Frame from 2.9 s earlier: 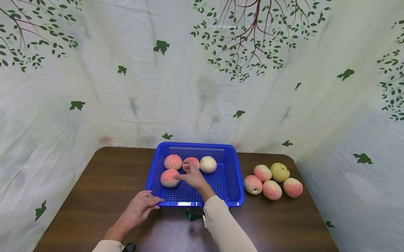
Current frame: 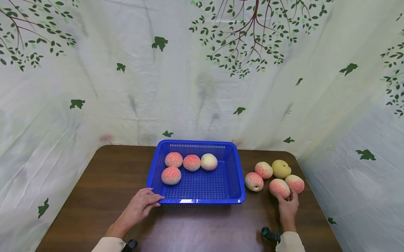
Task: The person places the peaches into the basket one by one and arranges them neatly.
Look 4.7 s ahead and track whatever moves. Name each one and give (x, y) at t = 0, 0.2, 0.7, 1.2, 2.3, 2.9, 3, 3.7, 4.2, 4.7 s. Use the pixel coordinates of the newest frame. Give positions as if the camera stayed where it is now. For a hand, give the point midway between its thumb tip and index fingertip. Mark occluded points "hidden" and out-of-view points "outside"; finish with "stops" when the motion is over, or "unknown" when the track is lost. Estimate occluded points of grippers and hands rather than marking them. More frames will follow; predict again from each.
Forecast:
pink speckled peach: (279, 188) (282, 188) (278, 179) (253, 166) (200, 162) (191, 173) (190, 174) stops
right hand: (275, 186) (278, 186) (274, 178) (248, 165) (195, 160) (186, 171) (185, 172) (185, 176) stops

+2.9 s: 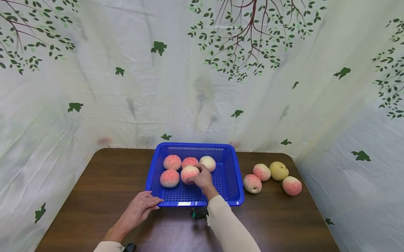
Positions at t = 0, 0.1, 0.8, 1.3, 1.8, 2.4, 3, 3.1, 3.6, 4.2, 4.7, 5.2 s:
right hand: (185, 173) (184, 174) (184, 178) (184, 179) (183, 179) (186, 176) (213, 163) (222, 163) (253, 170) (247, 182) (247, 183) (252, 181)

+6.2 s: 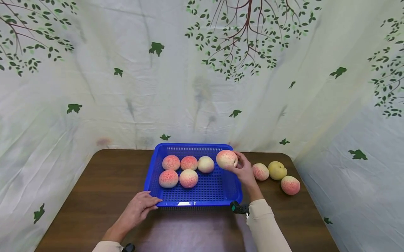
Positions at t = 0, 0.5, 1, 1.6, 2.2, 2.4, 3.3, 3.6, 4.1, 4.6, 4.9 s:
pink and cream peach with dark stem spot: (227, 160) (212, 164) (207, 171) (207, 177) (206, 180) (206, 180) (206, 180) (206, 180) (219, 175) stops
right hand: (223, 159) (207, 162) (204, 170) (203, 176) (201, 178) (201, 178) (200, 177) (202, 173) (211, 164) (238, 157) (261, 158)

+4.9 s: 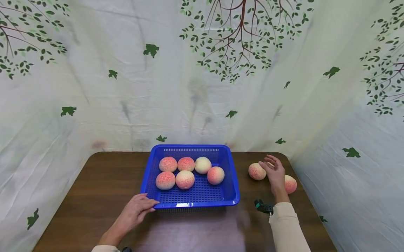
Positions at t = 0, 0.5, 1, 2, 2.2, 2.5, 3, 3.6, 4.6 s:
cream peach with pink blush: (290, 184) (290, 184) (287, 184) (290, 181) (287, 178) (281, 174) (253, 165) (213, 160) (172, 186)
right hand: (258, 158) (288, 170) (287, 181) (287, 178) (284, 177) (277, 172) (252, 164) (211, 157) (168, 181)

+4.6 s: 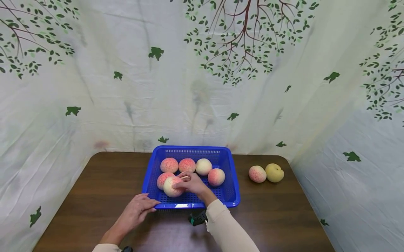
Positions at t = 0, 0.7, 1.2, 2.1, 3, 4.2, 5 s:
cream peach with pink blush: (174, 186) (172, 194) stops
yellow peach with red spot: (274, 173) (274, 173) (274, 173) (274, 173) (274, 173) (274, 171) (293, 169)
right hand: (170, 181) (165, 192) (167, 192) (167, 193) (217, 169) (256, 174) (255, 172)

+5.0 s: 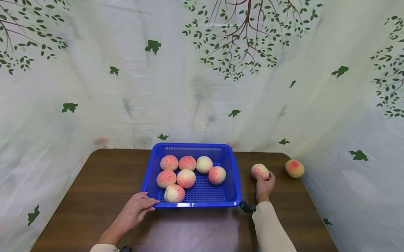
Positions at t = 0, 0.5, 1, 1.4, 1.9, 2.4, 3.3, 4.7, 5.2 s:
pink and pale yellow speckled peach: (260, 172) (261, 166) (243, 166) (223, 171) (203, 180) (196, 189) (194, 194) stops
right hand: (257, 171) (257, 165) (239, 165) (218, 169) (198, 177) (189, 186) (187, 194) (222, 170) (237, 169)

